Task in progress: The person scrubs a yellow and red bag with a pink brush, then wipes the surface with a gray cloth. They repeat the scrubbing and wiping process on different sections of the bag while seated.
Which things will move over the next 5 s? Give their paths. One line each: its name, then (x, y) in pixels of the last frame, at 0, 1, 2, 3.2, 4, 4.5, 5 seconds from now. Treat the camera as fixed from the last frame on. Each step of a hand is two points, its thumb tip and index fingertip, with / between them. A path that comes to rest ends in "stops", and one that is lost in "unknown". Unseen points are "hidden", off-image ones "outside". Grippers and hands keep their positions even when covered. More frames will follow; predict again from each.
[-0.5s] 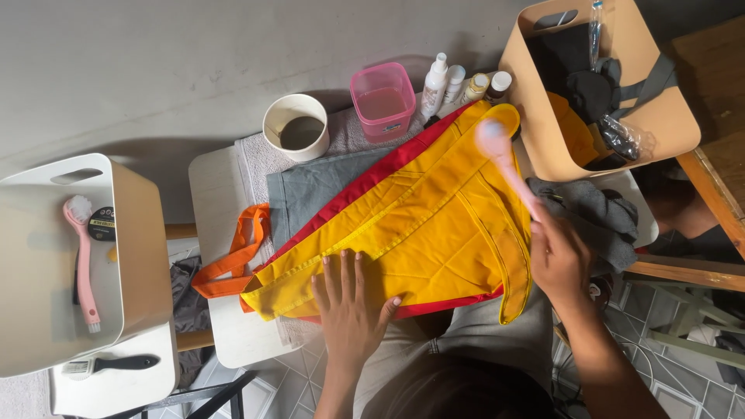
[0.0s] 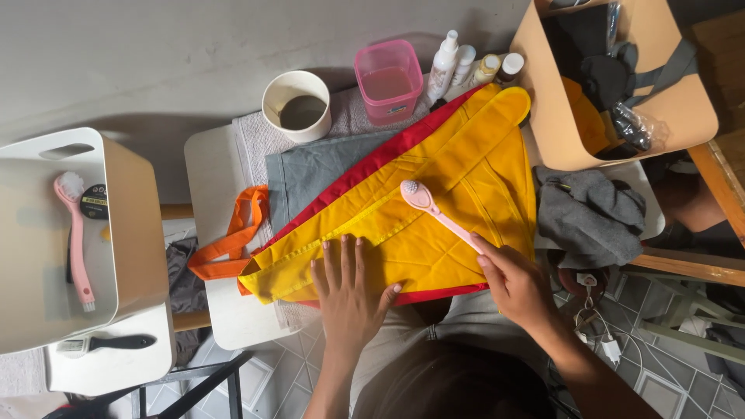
pink long-handled brush: (452, 225) (375, 267) (316, 296) (433, 225) (417, 211) stops
white spray bottle: (442, 68) (442, 68) (442, 68) (442, 68) (439, 68) (425, 216) (384, 231)
yellow and red bag: (421, 212) (421, 212) (418, 211) (419, 214) (405, 225) (408, 225) (417, 205)
left hand: (401, 285)/(358, 239) (328, 303)/(286, 270) (245, 284)/(246, 272) (255, 287)/(248, 273) (243, 289)/(246, 274) stops
right hand: (485, 260)/(476, 236) (423, 296)/(406, 275) (368, 320)/(343, 300) (465, 267)/(455, 242) (437, 62)/(453, 52) (427, 221)/(412, 194) (378, 240)/(353, 227)

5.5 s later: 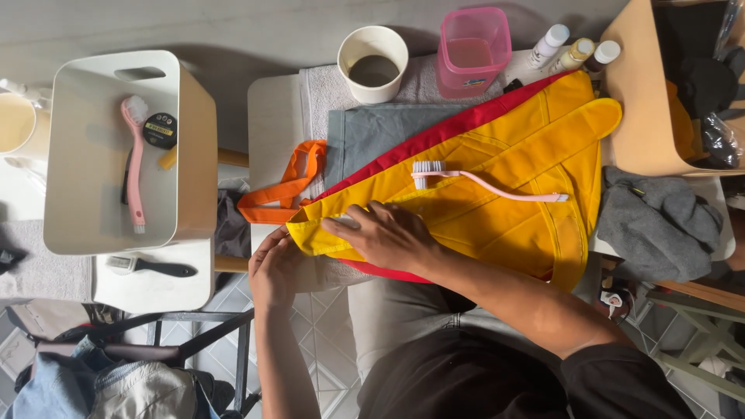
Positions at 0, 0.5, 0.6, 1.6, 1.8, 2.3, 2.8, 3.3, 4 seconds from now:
pink long-handled brush: (488, 186) (488, 186) (488, 186) (488, 186) (488, 186) (490, 182) (568, 89) (516, 45) (531, 56)
white spray bottle: (348, 223) (333, 227) (345, 225) (448, 51) (428, 57) (433, 63) stops
yellow and red bag: (480, 196) (481, 195) (482, 192) (464, 196) stops
right hand: (350, 233)/(320, 223) (340, 232)/(304, 226) (350, 232)/(316, 225) (440, 51)/(450, 19) (418, 62)/(429, 30) (487, 185)/(496, 158) (596, 130)/(588, 101) (559, 52)/(540, 61) (574, 70)/(553, 58)

